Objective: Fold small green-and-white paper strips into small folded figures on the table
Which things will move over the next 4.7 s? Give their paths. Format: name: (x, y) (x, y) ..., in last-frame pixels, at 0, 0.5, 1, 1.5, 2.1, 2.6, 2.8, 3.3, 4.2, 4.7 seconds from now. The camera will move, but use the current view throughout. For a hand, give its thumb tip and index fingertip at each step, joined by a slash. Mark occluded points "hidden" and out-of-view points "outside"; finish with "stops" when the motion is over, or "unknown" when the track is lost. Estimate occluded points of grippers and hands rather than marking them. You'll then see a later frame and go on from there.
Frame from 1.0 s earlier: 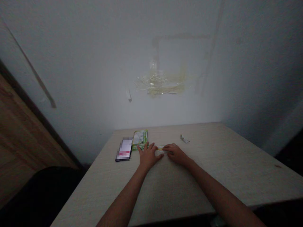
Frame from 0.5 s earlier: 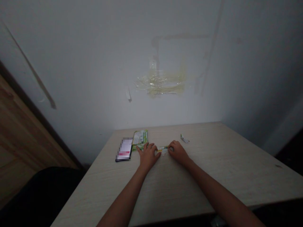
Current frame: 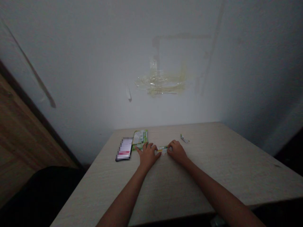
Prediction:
right hand: (169, 149)/(168, 148) (166, 154)/(167, 148) (165, 155)/(167, 147) (167, 153)/(164, 149) (168, 152)/(163, 149) (171, 152)/(164, 152) (172, 152)/(164, 152) (171, 153)/(163, 151) (169, 154)/(163, 152) (167, 154)/(164, 152)

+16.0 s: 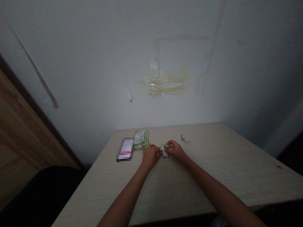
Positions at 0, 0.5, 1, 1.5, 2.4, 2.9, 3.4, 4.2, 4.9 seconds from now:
right hand: (167, 150)/(167, 145) (167, 152)/(166, 147) (168, 151)/(166, 147) (166, 149)/(165, 146) (166, 151)/(165, 146) (166, 154)/(165, 147) (167, 157)/(165, 147) (168, 153)/(168, 150) (166, 146)/(166, 145)

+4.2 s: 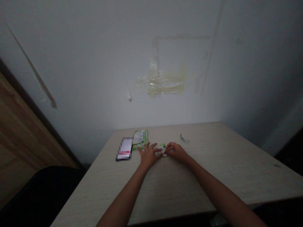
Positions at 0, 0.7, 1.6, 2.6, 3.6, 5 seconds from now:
small green-and-white paper strip: (163, 151) (164, 151) (163, 151) (163, 152) (163, 148) (165, 142)
left hand: (162, 154)/(162, 150) (162, 154)/(162, 150) (161, 154)/(158, 147) (159, 154)/(157, 151) (157, 152)/(156, 151) (154, 148)/(155, 147)
right hand: (167, 153)/(167, 150) (166, 146)/(165, 145) (165, 153)/(164, 145) (165, 153)/(164, 145) (169, 146)/(169, 147) (171, 143)/(170, 143)

